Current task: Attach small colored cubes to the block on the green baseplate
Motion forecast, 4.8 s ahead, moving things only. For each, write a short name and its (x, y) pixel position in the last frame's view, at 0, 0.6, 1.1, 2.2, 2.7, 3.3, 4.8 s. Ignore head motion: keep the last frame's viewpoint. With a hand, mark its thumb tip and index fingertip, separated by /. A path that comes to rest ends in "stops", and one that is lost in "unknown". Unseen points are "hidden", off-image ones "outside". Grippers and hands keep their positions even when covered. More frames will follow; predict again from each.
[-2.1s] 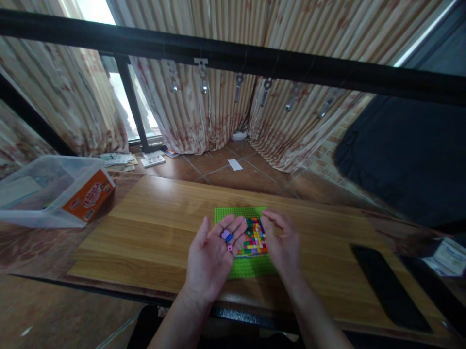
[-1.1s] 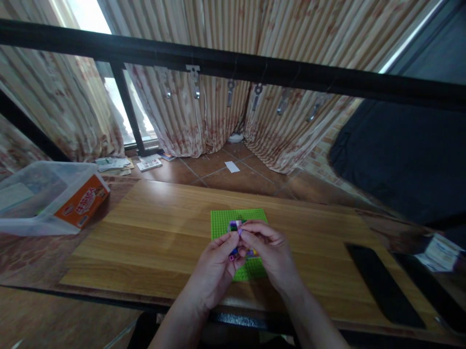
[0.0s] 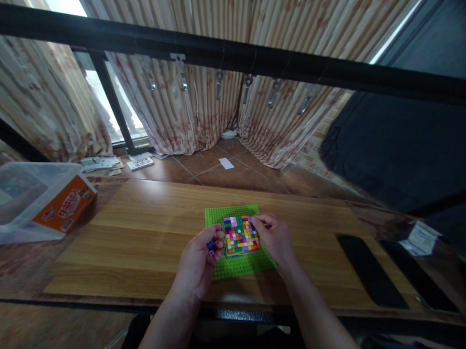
small blue cube: (211, 245) (212, 246) (213, 244) (234, 231) (227, 233) (266, 218) (250, 216)
small pink cube: (212, 253) (212, 254) (215, 250) (223, 250) (225, 248) (212, 248) (215, 251)
left hand: (217, 230)/(219, 226) (217, 231)/(220, 227) (219, 227)/(221, 223) (204, 220)/(226, 218) (204, 219)/(227, 217) (204, 224)/(215, 224) (217, 232)/(221, 228)
right hand: (253, 219)/(249, 222) (246, 216)/(245, 214) (245, 216)/(244, 216) (241, 224)/(235, 229) (234, 232)/(228, 227) (265, 210)/(260, 214) (250, 208)/(247, 216)

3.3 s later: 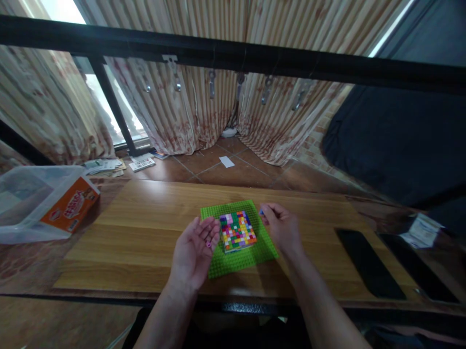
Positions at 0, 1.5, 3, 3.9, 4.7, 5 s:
small blue cube: (262, 213) (247, 212) hidden (246, 214) stops
small pink cube: (209, 243) (213, 246) (212, 238) (260, 243) (261, 228) (253, 225)
left hand: (202, 220)/(212, 220) (215, 228)/(219, 224) (192, 213)/(211, 211) (175, 240)/(192, 240) (179, 241)/(182, 238) (207, 240)/(207, 238)
right hand: (262, 206)/(257, 210) (247, 204)/(244, 213) (229, 230)/(223, 229) (264, 245)/(259, 237) (264, 230)/(262, 227) (255, 227)/(252, 224)

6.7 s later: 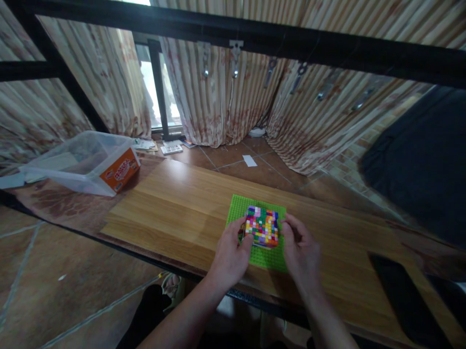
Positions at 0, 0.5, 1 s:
left hand: (249, 234)/(247, 219) (253, 244)/(245, 223) (261, 240)/(249, 218)

